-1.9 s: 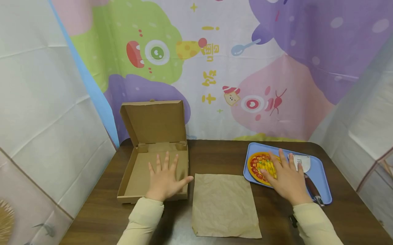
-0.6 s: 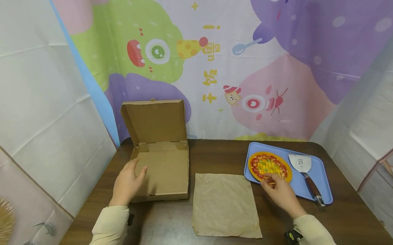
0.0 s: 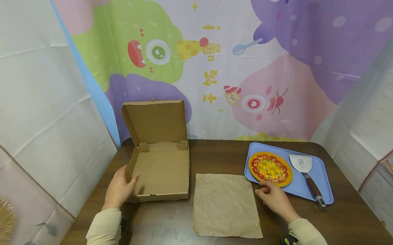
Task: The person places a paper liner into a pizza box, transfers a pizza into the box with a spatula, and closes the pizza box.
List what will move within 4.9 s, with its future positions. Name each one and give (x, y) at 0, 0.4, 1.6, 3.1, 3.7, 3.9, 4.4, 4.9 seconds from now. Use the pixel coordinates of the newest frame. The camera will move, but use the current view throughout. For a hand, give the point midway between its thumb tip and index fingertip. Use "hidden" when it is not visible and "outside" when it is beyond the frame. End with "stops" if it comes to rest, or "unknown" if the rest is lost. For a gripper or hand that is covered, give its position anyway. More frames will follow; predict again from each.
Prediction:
cardboard pizza box: (159, 149) (159, 149) (159, 149) (159, 149) (159, 149) (160, 149) (163, 149) (169, 148)
brown paper liner: (226, 205) (226, 205) (226, 205) (228, 210) (234, 205) (237, 204) (241, 194) (239, 191)
left hand: (134, 167) (131, 172) (128, 174) (127, 175) (128, 175) (129, 176) (132, 175) (140, 176)
right hand: (253, 184) (252, 185) (249, 191) (249, 193) (254, 186) (256, 185) (261, 181) (259, 177)

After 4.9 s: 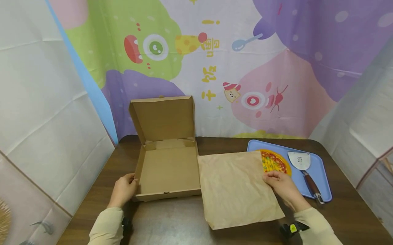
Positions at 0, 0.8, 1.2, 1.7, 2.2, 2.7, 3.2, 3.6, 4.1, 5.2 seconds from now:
cardboard pizza box: (167, 146) (175, 148) (180, 148) (181, 148) (187, 147) (193, 145) (200, 144) (203, 144) (203, 146) (203, 149)
brown paper liner: (238, 189) (230, 181) (223, 177) (218, 174) (214, 174) (211, 173) (208, 172) (206, 173) (206, 175) (204, 176)
left hand: (138, 174) (146, 175) (150, 175) (152, 175) (157, 177) (162, 177) (168, 179) (171, 180) stops
right hand: (257, 174) (251, 169) (245, 166) (240, 163) (237, 163) (234, 163) (231, 162) (229, 162) (228, 162) (225, 164)

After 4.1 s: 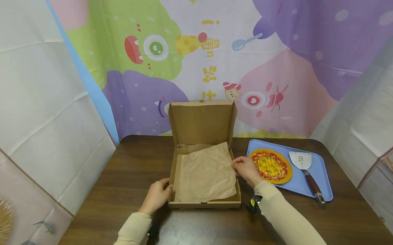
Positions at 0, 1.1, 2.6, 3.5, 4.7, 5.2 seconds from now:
cardboard pizza box: (204, 146) (203, 149) (203, 149) (203, 149) (198, 149) (196, 149)
brown paper liner: (206, 174) (204, 176) (202, 179) (196, 177) stops
left hand: (172, 180) (171, 180) (172, 180) (172, 181) (167, 179) (165, 174)

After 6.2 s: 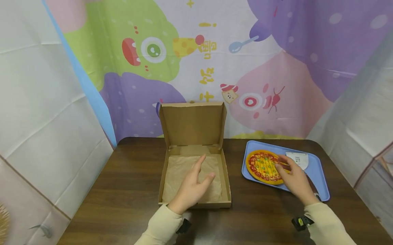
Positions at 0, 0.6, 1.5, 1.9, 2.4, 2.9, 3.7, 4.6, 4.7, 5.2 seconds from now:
blue plastic tray: (288, 170) (288, 170) (288, 170) (293, 174) (293, 174) (293, 177) (294, 183) stops
metal spatula with wooden handle: (303, 169) (303, 169) (303, 169) (303, 169) (303, 169) (303, 169) (303, 169) (303, 169) (303, 169) (304, 181)
left hand: (207, 161) (249, 166) (249, 165) (249, 165) (249, 167) (248, 171) (248, 179) (243, 173) (243, 174) (243, 180)
right hand: (271, 157) (310, 164) (317, 173) (318, 174) (318, 174) (319, 177) (320, 182) (317, 180) (315, 180) (306, 188)

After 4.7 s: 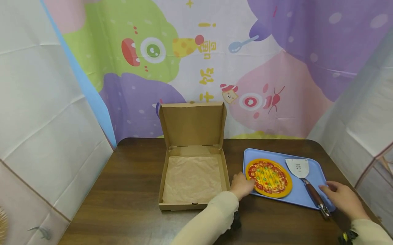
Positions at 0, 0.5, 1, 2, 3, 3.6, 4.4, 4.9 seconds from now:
metal spatula with wooden handle: (306, 182) (306, 182) (306, 182) (308, 180) (319, 190) (325, 194) (321, 200) (312, 196)
right hand: (316, 180) (307, 188) (307, 189) (310, 189) (325, 196) (333, 199) (332, 202) (323, 198)

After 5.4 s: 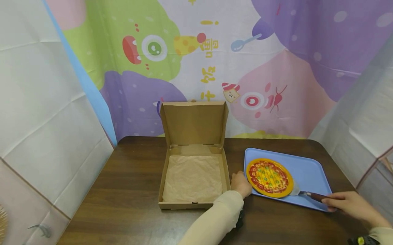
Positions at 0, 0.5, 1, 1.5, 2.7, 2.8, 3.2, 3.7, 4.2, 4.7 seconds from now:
toy pizza: (270, 178) (267, 177) (267, 176) (267, 176) (269, 173) (270, 173) (272, 169) (275, 163) (275, 159) (270, 155)
metal spatula with wooden handle: (306, 193) (299, 191) (294, 189) (292, 188) (294, 189) (294, 189) (297, 185) (301, 180) (300, 176) (296, 172)
left hand: (243, 178) (243, 179) (243, 180) (243, 179) (243, 179) (243, 179) (242, 179) (244, 182) (245, 173) (237, 163)
right hand: (315, 197) (308, 194) (298, 191) (296, 191) (297, 191) (298, 191) (301, 189) (304, 185) (304, 180) (301, 175)

